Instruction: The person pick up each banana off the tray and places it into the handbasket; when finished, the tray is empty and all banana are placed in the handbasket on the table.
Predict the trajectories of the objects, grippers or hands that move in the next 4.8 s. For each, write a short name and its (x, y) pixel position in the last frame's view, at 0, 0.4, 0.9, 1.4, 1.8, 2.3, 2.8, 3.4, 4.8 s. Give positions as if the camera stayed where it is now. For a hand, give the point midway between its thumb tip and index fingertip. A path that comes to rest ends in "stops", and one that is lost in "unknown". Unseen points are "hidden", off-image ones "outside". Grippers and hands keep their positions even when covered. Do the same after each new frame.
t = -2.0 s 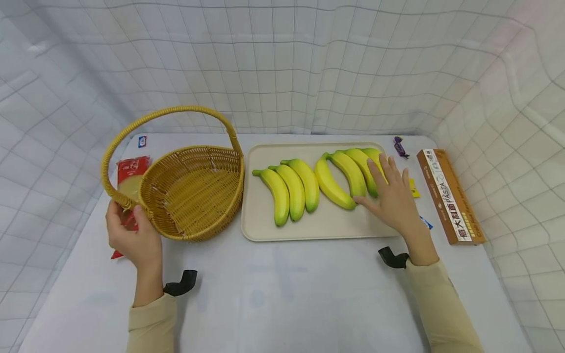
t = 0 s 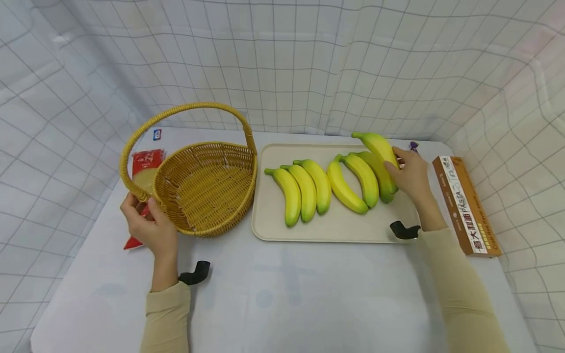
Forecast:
yellow banana: (382, 152) (304, 144) (213, 154) (207, 161) (211, 162) (210, 166) (215, 165) stops
right hand: (379, 155) (307, 150) (220, 157) (210, 159) (211, 160) (211, 162) (214, 162) (321, 155) (374, 169)

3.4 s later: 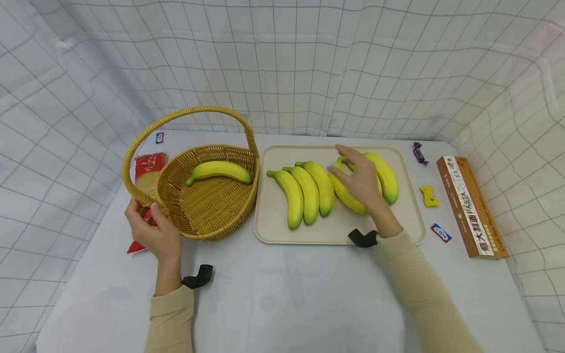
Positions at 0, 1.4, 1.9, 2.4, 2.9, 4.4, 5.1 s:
yellow banana: (387, 174) (384, 172) (385, 166) (352, 157) (255, 159) (214, 179) (215, 182)
right hand: (323, 157) (377, 170) (382, 167) (350, 160) (258, 162) (214, 177) (214, 170)

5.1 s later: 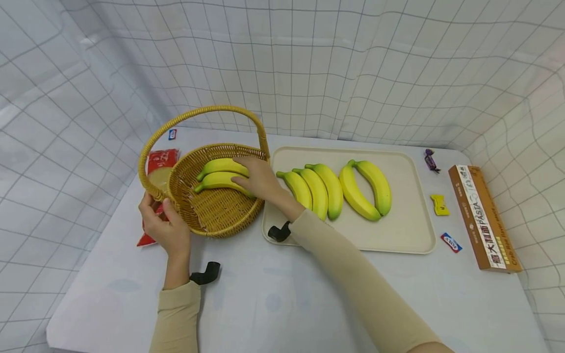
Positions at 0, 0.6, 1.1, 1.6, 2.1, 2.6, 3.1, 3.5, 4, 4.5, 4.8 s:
yellow banana: (379, 183) (379, 183) (379, 183) (379, 183) (377, 179) (380, 177) (381, 165) (328, 162) (231, 167) (212, 181) (212, 189)
right hand: (225, 168) (337, 159) (375, 167) (372, 175) (370, 178) (377, 178) (378, 169) (326, 166) (236, 170) (212, 181) (211, 187)

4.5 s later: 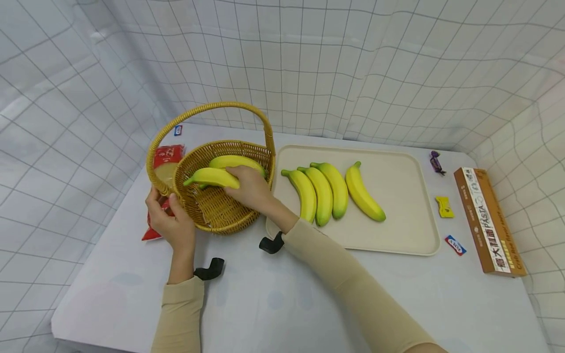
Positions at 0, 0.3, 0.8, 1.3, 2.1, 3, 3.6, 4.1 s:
yellow banana: (218, 177) (217, 185) (221, 188) (227, 189) stops
yellow banana: (360, 195) (360, 195) (360, 195) (360, 195) (360, 195) (360, 193) (360, 191) (327, 178)
right hand: (218, 177) (216, 184) (216, 187) (230, 177) (373, 169) (354, 187) (354, 189) (323, 185)

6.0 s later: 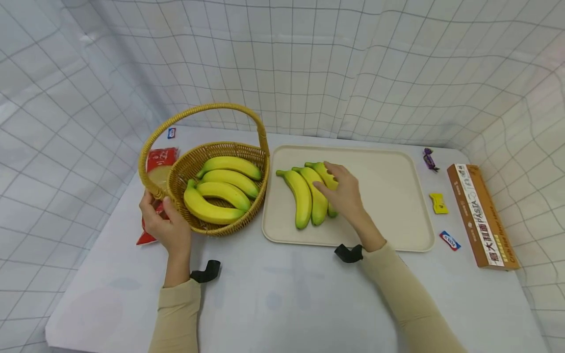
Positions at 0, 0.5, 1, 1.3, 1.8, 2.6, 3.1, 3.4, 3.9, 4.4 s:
yellow banana: (328, 176) (328, 176) (328, 176) (332, 181) (338, 178) (232, 160) (226, 157) (224, 162) stops
right hand: (308, 173) (330, 173) (325, 179) (323, 181) (332, 177) (236, 161) (227, 157) (230, 157) (275, 165) (324, 169)

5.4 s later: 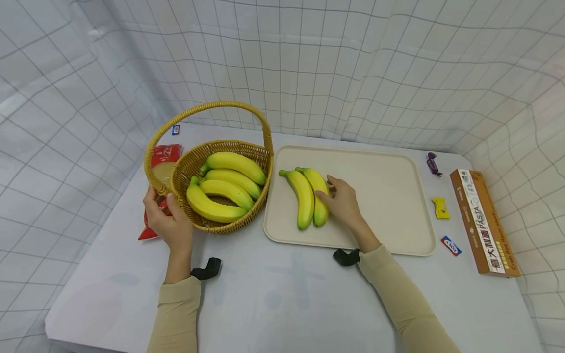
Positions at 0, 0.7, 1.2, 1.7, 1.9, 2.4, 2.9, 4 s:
yellow banana: (320, 191) (315, 176) (245, 159) (227, 163) (225, 168) (228, 170) (233, 172) (233, 172)
right hand: (313, 183) (308, 173) (239, 155) (219, 162) (219, 166) (229, 165) (305, 165) (296, 186)

